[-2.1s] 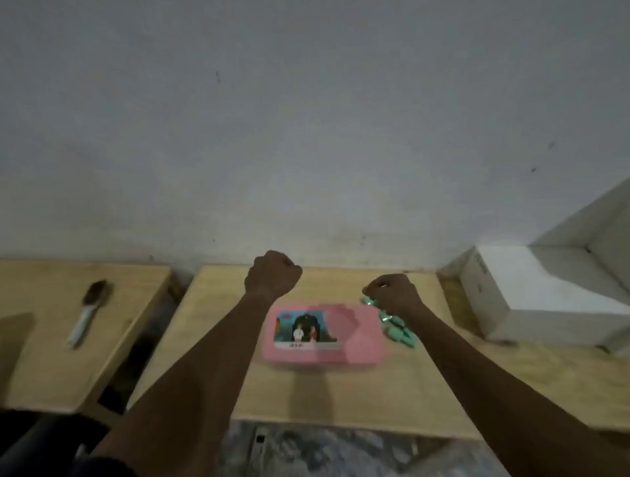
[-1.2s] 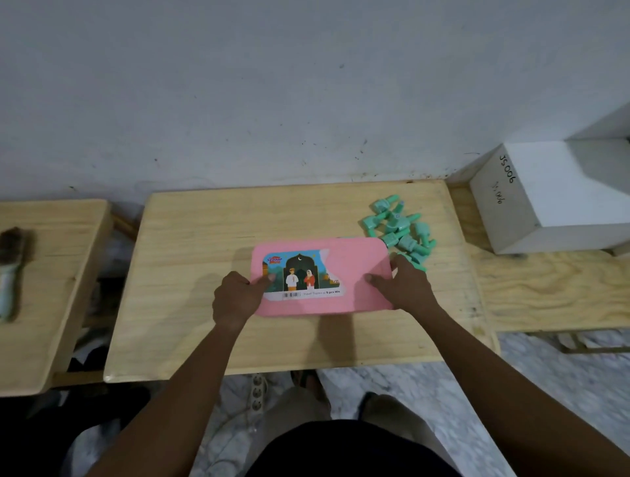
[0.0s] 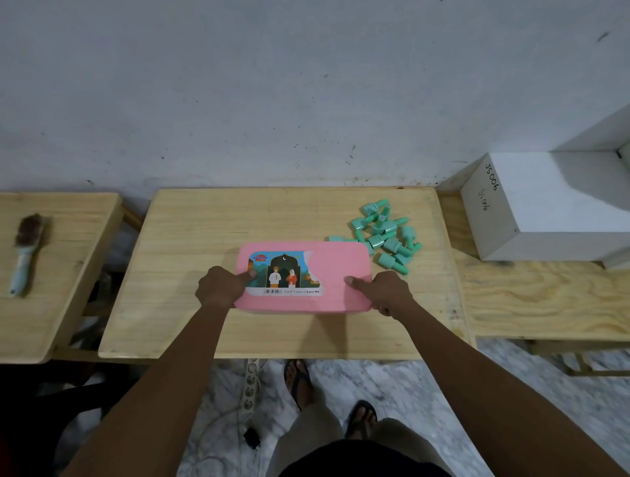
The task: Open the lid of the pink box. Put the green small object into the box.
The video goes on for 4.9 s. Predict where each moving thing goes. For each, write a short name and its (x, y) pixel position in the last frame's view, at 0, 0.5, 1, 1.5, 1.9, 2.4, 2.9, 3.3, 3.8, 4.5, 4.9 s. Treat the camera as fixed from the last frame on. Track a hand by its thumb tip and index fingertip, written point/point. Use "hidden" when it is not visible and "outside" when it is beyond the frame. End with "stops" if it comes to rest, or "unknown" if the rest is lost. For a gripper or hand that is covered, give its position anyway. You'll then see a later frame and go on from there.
pink lid with picture sticker: (303, 276) (304, 277) (304, 277) (298, 265) (302, 260) (301, 244) (264, 200) (253, 215) (257, 219) stops
left hand: (259, 269)/(235, 287) (258, 270)/(234, 288) (259, 270)/(235, 288) (249, 264)/(240, 273) (243, 260)/(243, 262) (240, 243)/(239, 245) (212, 207)/(205, 215) (207, 224)/(200, 227) (245, 242)/(242, 231) (359, 229)/(362, 222) (381, 202)/(397, 204)
right hand: (347, 275)/(368, 296) (352, 285)/(374, 299) (353, 279)/(378, 291) (350, 262)/(369, 269) (358, 261)/(358, 262) (363, 243)/(361, 248) (312, 205)/(324, 214) (293, 223)/(309, 220) (299, 235)/(300, 228) (395, 234)/(395, 227) (379, 216)/(384, 215)

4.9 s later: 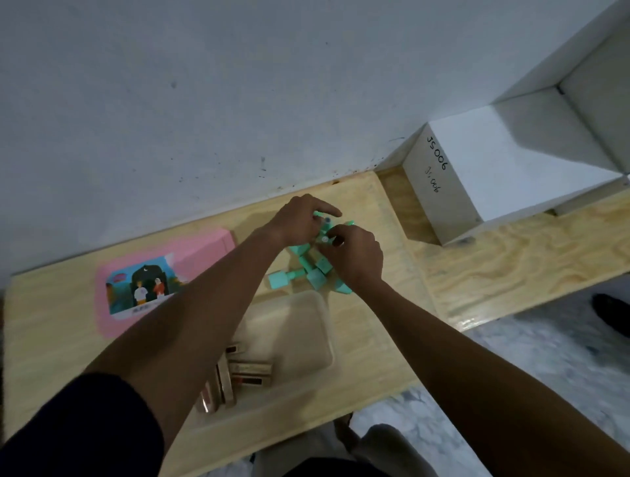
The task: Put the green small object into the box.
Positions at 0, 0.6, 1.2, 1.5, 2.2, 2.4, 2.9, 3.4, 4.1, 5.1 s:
small green bottle: hidden (326, 226) (310, 248) (284, 286) (295, 317) (296, 315) (296, 307) stops
small green bottle: hidden (344, 240) (351, 250) (324, 284) (306, 313) (306, 310) (307, 305) stops
small green bottle: hidden hidden hidden (302, 247) (302, 247) (302, 247) (302, 247) (302, 247) (302, 247) (293, 219)
left hand: (318, 219)/(338, 216) (327, 217)/(335, 215) (295, 235)/(296, 236) (263, 293)/(271, 281) (281, 326)/(293, 318) (285, 322)/(295, 311) (289, 318)/(295, 295) (289, 314)/(289, 288) (290, 300)/(285, 278) (291, 225)/(292, 208)
right hand: (320, 239)/(327, 233) (359, 245)/(360, 236) (373, 251)/(366, 244) (345, 287)/(336, 278) (316, 312)/(307, 307) (317, 313)/(310, 306) (317, 310)/(311, 299) (317, 308)/(312, 297) (310, 286)/(314, 273) (326, 210)/(323, 205)

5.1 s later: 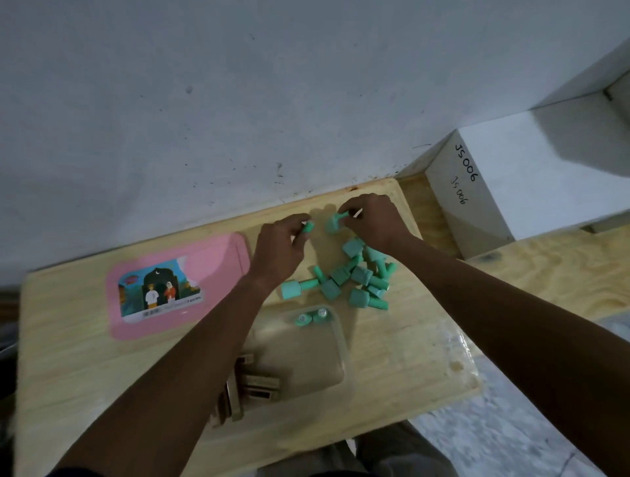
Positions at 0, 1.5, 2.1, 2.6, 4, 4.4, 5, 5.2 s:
small green bottle: (308, 227) (310, 345) stops
small green bottle: (336, 221) (324, 334) (321, 329) (325, 329) (325, 329) hidden hidden hidden
small green bottle: (295, 288) (295, 288) (295, 288) hidden (282, 320) (291, 357) (308, 354) (311, 353)
small green bottle: hidden hidden hidden hidden (332, 287) (332, 335) (324, 340) (324, 339)
left hand: (306, 234)/(308, 216) (302, 348)/(307, 329) (312, 347)/(310, 327) (305, 290)/(306, 277) (264, 318)/(267, 299) (281, 351)/(283, 334) (304, 362)/(310, 348) (308, 358)/(315, 345)
right hand: (343, 219)/(340, 213) (332, 336)/(323, 329) (332, 336)/(328, 323) (322, 273)/(323, 268) (363, 288)/(353, 280) (352, 338)/(344, 336) (335, 348)/(324, 339) (341, 347)/(332, 341)

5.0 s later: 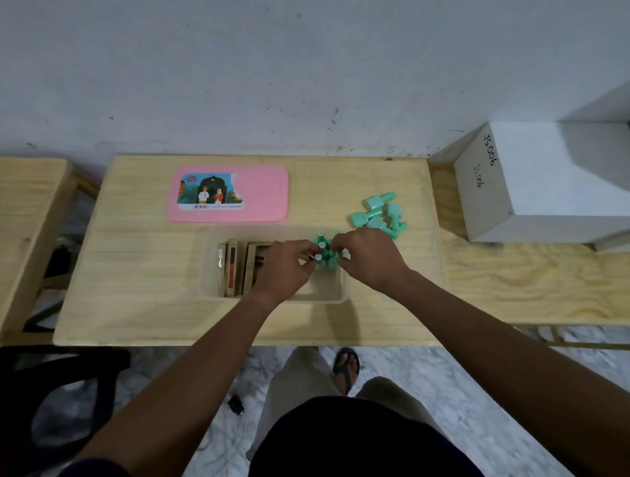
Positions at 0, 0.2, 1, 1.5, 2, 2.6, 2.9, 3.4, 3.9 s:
small green bottle: (362, 218) (362, 218) (362, 218) (364, 219) (365, 219) (333, 215) (316, 258) (319, 265) (321, 267)
small green bottle: hidden hidden hidden (379, 227) (378, 231) (369, 226) (346, 258) (339, 266) (334, 270)
left hand: (314, 262)/(322, 253) (318, 261)/(326, 253) (349, 219)/(351, 214) (371, 215)/(374, 209) (363, 222)/(367, 210) (338, 206)/(336, 194) (316, 255)/(315, 240) (314, 275)/(319, 264) (318, 278)/(320, 269)
right hand: (342, 256)/(335, 249) (347, 258)/(341, 253) (384, 216)/(384, 215) (386, 224)/(399, 223) (389, 230)/(394, 223) (389, 228)/(388, 218) (362, 259)/(359, 249) (340, 271)/(333, 264) (345, 274)/(336, 266)

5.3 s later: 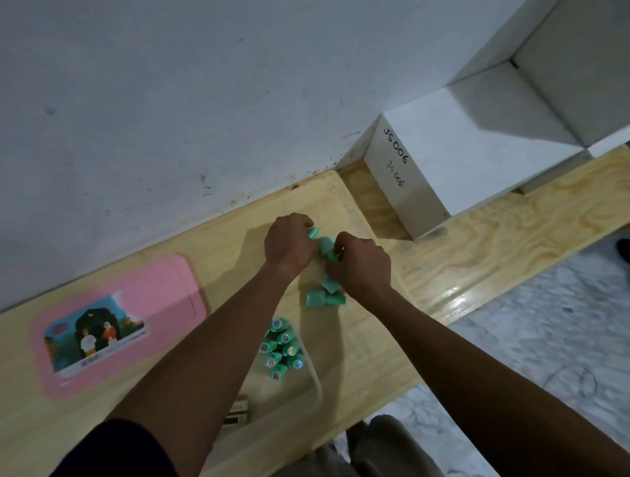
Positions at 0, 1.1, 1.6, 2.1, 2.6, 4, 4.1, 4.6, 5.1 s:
small green bottle: (313, 233) (262, 355) (276, 417) (283, 398) (283, 399) hidden hidden hidden hidden
small green bottle: (328, 248) (311, 332) (302, 400) (299, 388) (299, 392) hidden hidden hidden hidden
small green bottle: (321, 299) (321, 299) (321, 299) (321, 299) (321, 299) (317, 298) (307, 302) (273, 361) (270, 415)
small green bottle: (332, 285) (332, 285) (332, 285) (332, 285) (332, 285) (352, 283) (349, 291) (321, 364) (303, 440)
left hand: (314, 242)/(313, 225) (242, 348)/(244, 328) (268, 411)/(269, 390) (278, 406)/(286, 389) (287, 405)/(286, 382) (315, 291)/(315, 265) (300, 296)/(299, 270) (262, 358)/(263, 336) (263, 419)/(259, 397)
right hand: (334, 262)/(339, 255) (325, 315)/(333, 304) (307, 393)/(306, 380) (300, 384)/(296, 376) (301, 388)/(300, 374) (362, 277)/(360, 270) (361, 280)/(360, 274) (333, 336)/(333, 322) (304, 399)/(298, 397)

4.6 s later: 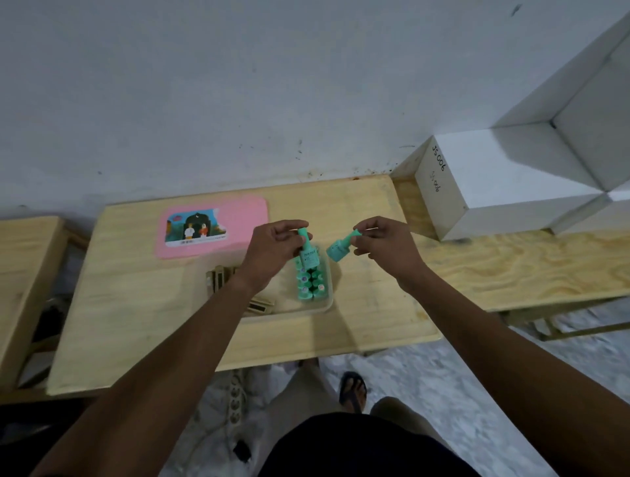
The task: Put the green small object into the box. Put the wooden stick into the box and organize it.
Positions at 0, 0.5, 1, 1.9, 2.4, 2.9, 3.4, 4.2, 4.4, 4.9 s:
small green bottle: (308, 253) (293, 291) (304, 297) (308, 301) hidden hidden hidden hidden hidden hidden
small green bottle: (341, 248) (313, 290) (316, 298) (318, 301) (311, 297) (304, 293) (296, 289) stops
wooden-colored stick with red stripe: (219, 292) (219, 292) (219, 292) (219, 292) (219, 292) (219, 292) (219, 292) (233, 280) (243, 281) (251, 286)
wooden-colored stick with white label: (210, 295) (210, 295) (210, 295) (210, 295) (210, 295) (210, 295) (210, 295) (210, 295) (221, 286) (228, 280)
left hand: (303, 241)/(308, 228) (290, 283)/(292, 269) (302, 300)/(307, 288) (304, 308)/(308, 294) (268, 275)/(267, 260) (206, 264)/(207, 246) (192, 280)/(192, 279) (201, 281)/(200, 276) (212, 285)/(219, 282) (223, 294)/(228, 285)
right hand: (353, 241)/(356, 235) (321, 279)/(318, 274) (324, 296)/(317, 289) (326, 297)/(315, 290) (282, 252)/(278, 246) (234, 258)/(230, 259) (215, 302)/(233, 285) (235, 297)/(238, 277) (240, 291)/(242, 277) (257, 286)/(259, 276)

